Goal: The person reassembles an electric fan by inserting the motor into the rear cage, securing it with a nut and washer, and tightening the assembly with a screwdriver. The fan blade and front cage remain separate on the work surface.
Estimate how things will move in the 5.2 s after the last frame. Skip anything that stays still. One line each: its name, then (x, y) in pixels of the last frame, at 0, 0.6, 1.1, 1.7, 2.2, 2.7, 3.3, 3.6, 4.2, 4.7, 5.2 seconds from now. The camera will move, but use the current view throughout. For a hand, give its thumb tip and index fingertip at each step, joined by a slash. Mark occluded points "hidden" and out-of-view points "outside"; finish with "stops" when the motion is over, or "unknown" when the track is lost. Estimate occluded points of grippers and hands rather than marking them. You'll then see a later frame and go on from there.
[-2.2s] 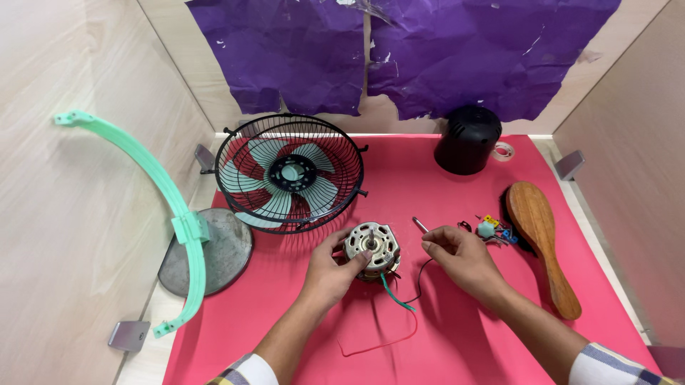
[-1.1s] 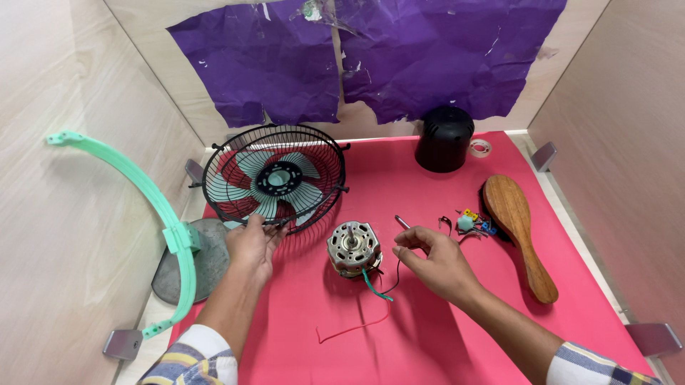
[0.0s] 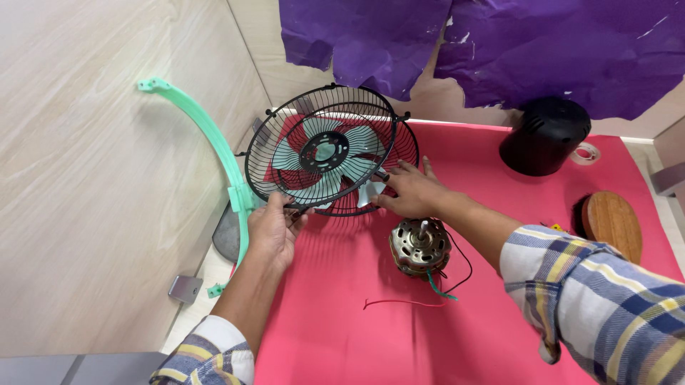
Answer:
black wire rear fan cage with clips: (322, 149) (318, 148) (334, 157) (373, 170) (405, 183) (395, 212) (419, 223) (426, 233) (424, 244) stops
mint green fan blade: (336, 159) (354, 161) (362, 163) stops
left hand: (284, 192)/(291, 199) (281, 196)/(291, 199) (295, 205)/(304, 211) (324, 221)/(327, 230) (340, 239)/(344, 244) (331, 271)/(348, 278) (358, 281)/(367, 283) (353, 237)/(361, 251) (349, 241)/(356, 240) (347, 248)/(371, 236) (352, 255)/(372, 238)
right hand: (374, 202)/(373, 174) (411, 148)/(414, 144) (458, 245)/(446, 191) (475, 227)/(450, 197) (493, 205)/(485, 182) (495, 223)/(484, 207) (527, 247)/(504, 216) (529, 260)/(510, 226) (523, 271)/(504, 236) (543, 246)/(499, 244) (543, 250)/(491, 251)

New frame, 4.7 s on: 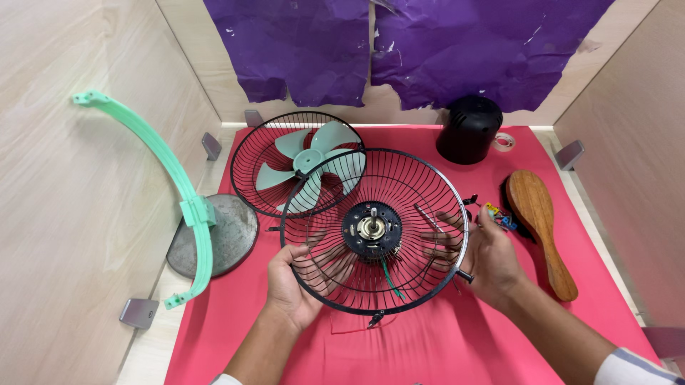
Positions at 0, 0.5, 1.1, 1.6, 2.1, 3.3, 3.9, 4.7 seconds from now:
left hand: (304, 246)/(326, 232) (309, 251)/(327, 233) (312, 251)/(325, 240) (311, 250)/(332, 244) (311, 243)/(328, 236) (305, 234)/(324, 233) stops
right hand: (472, 215)/(439, 222) (472, 218)/(433, 228) (468, 226)/(444, 230) (465, 226)/(438, 231) (468, 228)/(441, 232) (464, 231)/(435, 232) (472, 228)/(440, 232) (474, 221)/(454, 223)

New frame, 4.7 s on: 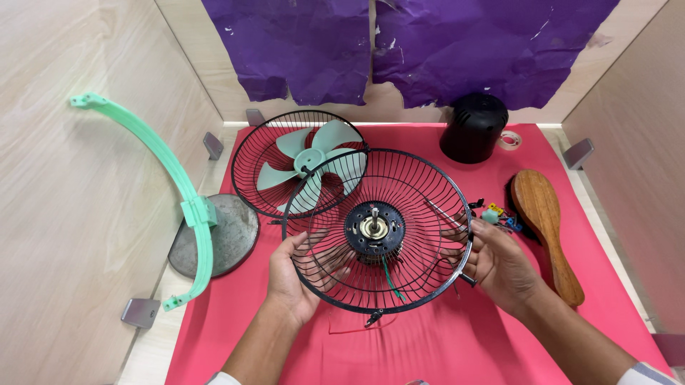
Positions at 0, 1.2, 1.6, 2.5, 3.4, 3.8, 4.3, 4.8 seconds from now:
mint green cap nut: (490, 216) (490, 216) (490, 216) (488, 217) (503, 228) (509, 233) (518, 203) (504, 217)
small blue plastic clip: (514, 225) (509, 222) hidden hidden hidden hidden (529, 245) hidden
right hand: (476, 221)/(457, 222) (519, 227)/(517, 220) (504, 229)/(503, 219) (493, 222)/(487, 208) (505, 225)/(508, 212) (517, 224)/(516, 212) (522, 207)/(524, 195) (512, 253)/(512, 244)

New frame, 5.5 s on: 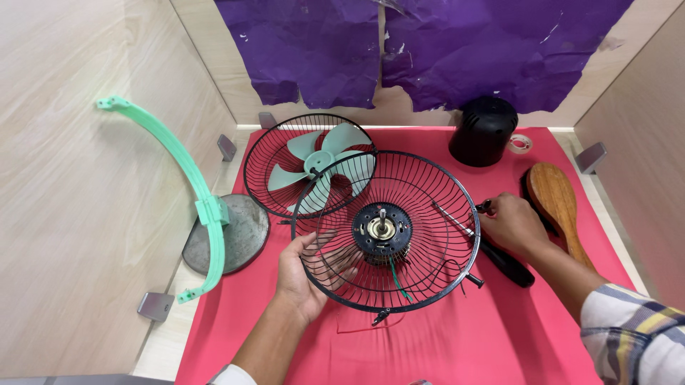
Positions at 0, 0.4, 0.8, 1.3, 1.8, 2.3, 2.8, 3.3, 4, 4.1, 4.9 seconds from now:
small metal screw: hidden hidden (515, 256) (506, 255) (395, 179) (363, 213) stops
right hand: (473, 214)/(483, 210) (480, 214)/(481, 210) (523, 256)/(522, 249) (513, 255)/(510, 247) (399, 181)/(398, 173) (369, 215)/(361, 208) stops

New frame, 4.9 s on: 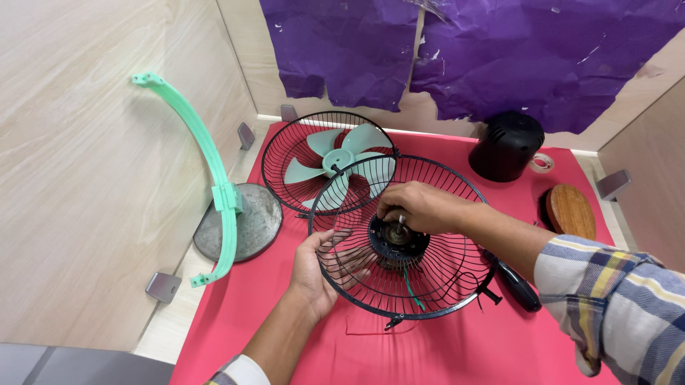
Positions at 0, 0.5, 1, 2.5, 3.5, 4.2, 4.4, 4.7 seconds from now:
small metal screw: hidden hidden hidden (513, 165) (381, 211) (381, 221) stops
right hand: (389, 219)/(383, 214) (473, 168)/(468, 162) (535, 223)/(533, 218) (527, 173)/(526, 165) (387, 212)/(379, 204) (382, 218)/(385, 209) (389, 215)/(377, 211) (383, 221)/(398, 212)

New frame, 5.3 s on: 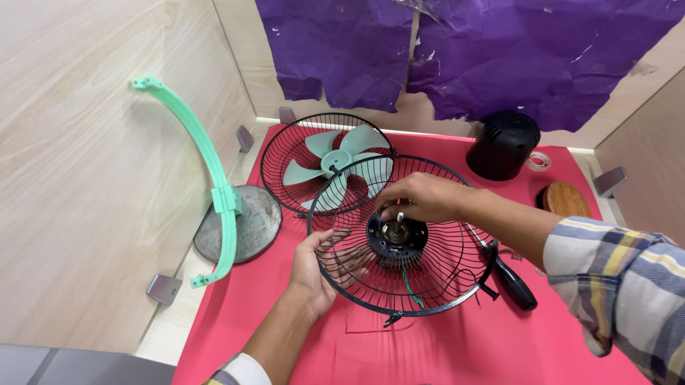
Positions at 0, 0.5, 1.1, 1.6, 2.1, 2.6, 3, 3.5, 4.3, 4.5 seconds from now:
right hand: (387, 214)/(380, 211) (385, 220)/(392, 214) (377, 215)/(395, 222) (392, 217)/(393, 205) (370, 215)/(392, 212) (378, 220)/(397, 214) (379, 222)/(397, 212) (393, 222)/(395, 213) (380, 216)/(399, 215) (388, 219)/(392, 208)

